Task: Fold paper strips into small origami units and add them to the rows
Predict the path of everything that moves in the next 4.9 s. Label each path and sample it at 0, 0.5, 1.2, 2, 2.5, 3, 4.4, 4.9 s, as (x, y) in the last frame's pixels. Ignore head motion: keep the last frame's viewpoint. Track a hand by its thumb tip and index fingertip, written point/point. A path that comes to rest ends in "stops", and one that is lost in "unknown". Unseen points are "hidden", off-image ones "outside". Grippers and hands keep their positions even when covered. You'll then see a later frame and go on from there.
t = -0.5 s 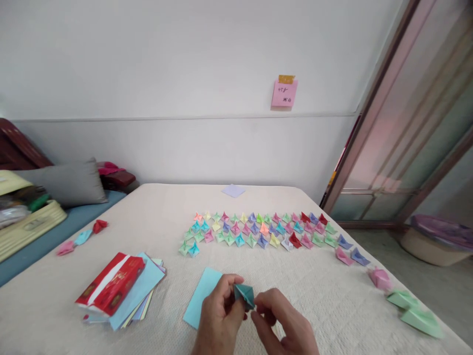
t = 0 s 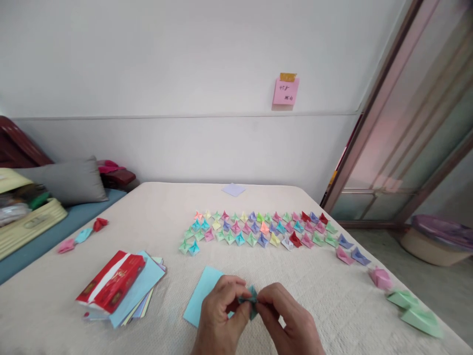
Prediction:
small teal origami unit: (251, 301) (253, 303) (253, 300) (251, 299) (252, 297) (250, 298) (240, 301) (238, 303)
left hand: (250, 301)/(254, 301) (250, 298)/(252, 307) (248, 297)/(252, 309) (245, 295)/(243, 297) (242, 285)/(240, 279) (244, 292)/(242, 284) (233, 285)/(237, 289) (233, 286)/(235, 282)
right hand: (259, 300)/(258, 314) (262, 298)/(266, 316) (270, 298)/(264, 311) (264, 302)/(260, 315) (268, 301)/(259, 309) (269, 307)/(262, 319) (258, 315)/(256, 336) unknown

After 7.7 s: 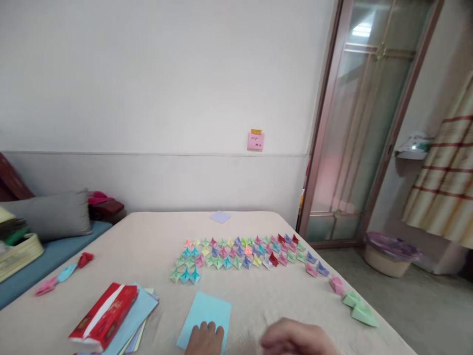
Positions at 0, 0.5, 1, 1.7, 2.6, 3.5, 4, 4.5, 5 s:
light blue paper sheet: (207, 317) (217, 306) hidden hidden (206, 308) (191, 297) stops
lavender paper sheet: hidden hidden (232, 303) (236, 306) (240, 299) (230, 306) (230, 294) (235, 303) (234, 308)
left hand: (215, 341)/(223, 337) (215, 328)/(217, 337) (220, 289)/(223, 293) (218, 289)/(214, 305) (205, 295)/(201, 302) (215, 286)/(227, 284) (208, 284)/(214, 276) (215, 287)/(222, 281) (219, 286)/(224, 283)

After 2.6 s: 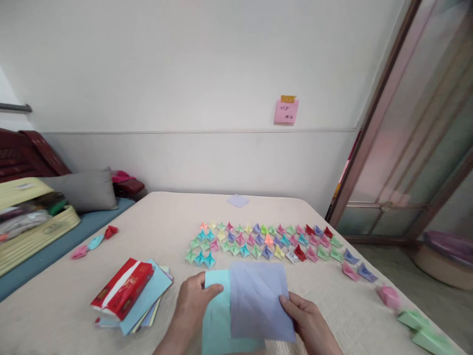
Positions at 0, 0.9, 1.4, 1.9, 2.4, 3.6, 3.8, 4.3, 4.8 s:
light blue paper sheet: (218, 314) (196, 319) stops
lavender paper sheet: (260, 301) (248, 310) (248, 293) (255, 308) (254, 314) (257, 293) (251, 296) (248, 295) (253, 299)
left hand: (218, 288)/(214, 294) (230, 284)/(244, 283) (222, 278)/(229, 269) (230, 284)/(238, 278) (235, 286)/(242, 280) (240, 294)/(245, 315) (240, 297)/(246, 299) (245, 306)/(251, 301) (251, 308)/(254, 311)
right hand: (276, 294)/(279, 312) (282, 323)/(266, 313) (282, 302)/(282, 280) (282, 297)/(277, 277) (275, 316)/(269, 302) (284, 325)/(272, 325) (271, 334)/(260, 338) (262, 328)/(257, 328) (259, 319)/(263, 305)

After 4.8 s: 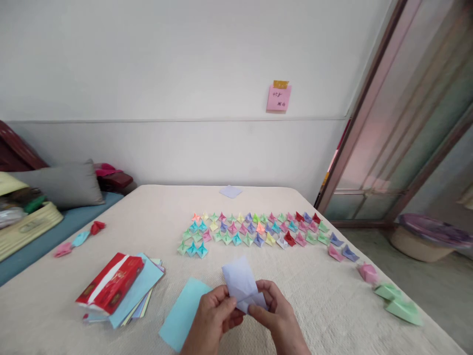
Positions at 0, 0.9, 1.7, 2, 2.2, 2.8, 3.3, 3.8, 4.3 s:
lavender paper sheet: (243, 285) (252, 288) (246, 290) (245, 289) (247, 291) (250, 302) (244, 303) (241, 301) (242, 310)
left hand: (241, 293)/(244, 296) (239, 289)/(240, 289) (241, 300)/(239, 303) (241, 299)/(232, 285) (245, 301)/(239, 287) (258, 315)/(260, 312) (252, 310)/(256, 308) (240, 302)/(243, 301) (233, 308)/(237, 301)
right hand: (249, 303)/(253, 290) (247, 300)/(247, 306) (257, 302)/(262, 319) (255, 303)/(265, 309) (255, 304)/(257, 284) (259, 313)/(255, 298) (268, 310)/(262, 304) (273, 313)/(272, 303) (275, 313)/(268, 312)

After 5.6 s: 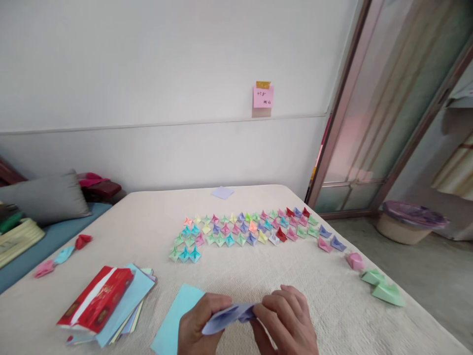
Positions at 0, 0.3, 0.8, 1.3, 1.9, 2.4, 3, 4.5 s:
lavender paper sheet: (231, 316) (236, 316) (234, 310) (236, 325) (242, 328) (244, 319) (239, 301) (242, 321)
left hand: (232, 313)/(232, 308) (238, 316)/(243, 316) (230, 316)/(244, 304) (233, 322)/(244, 308) (227, 351)/(243, 330) (229, 334)/(237, 305) (226, 302)/(230, 293) (233, 306)/(231, 315)
right hand: (259, 307)/(255, 313) (253, 310)/(248, 315) (252, 306)/(245, 315) (246, 315)/(245, 332) (255, 333)/(258, 334) (263, 322)/(263, 318) (252, 308)/(253, 294) (251, 309)/(256, 315)

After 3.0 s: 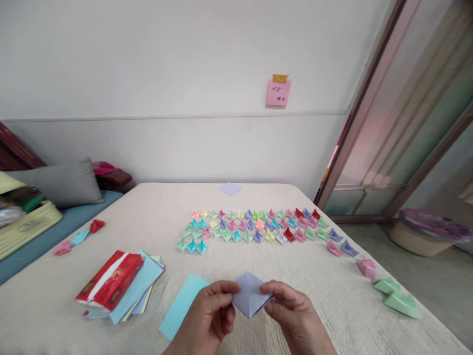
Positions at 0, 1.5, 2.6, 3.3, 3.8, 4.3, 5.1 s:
lavender paper sheet: (250, 295) (251, 315) (245, 291) (257, 307) (251, 304) (253, 309) (249, 297)
left hand: (236, 294)/(239, 287) (243, 299)/(240, 308) (233, 288)/(232, 305) (251, 312)/(249, 320) (242, 298)/(242, 307) (245, 308)/(247, 316) (250, 311)/(251, 308)
right hand: (263, 303)/(265, 290) (260, 304)/(266, 310) (270, 288)/(265, 274) (262, 297)/(261, 277) (257, 304)/(256, 296) (257, 300)/(262, 310) (257, 307)/(255, 305)

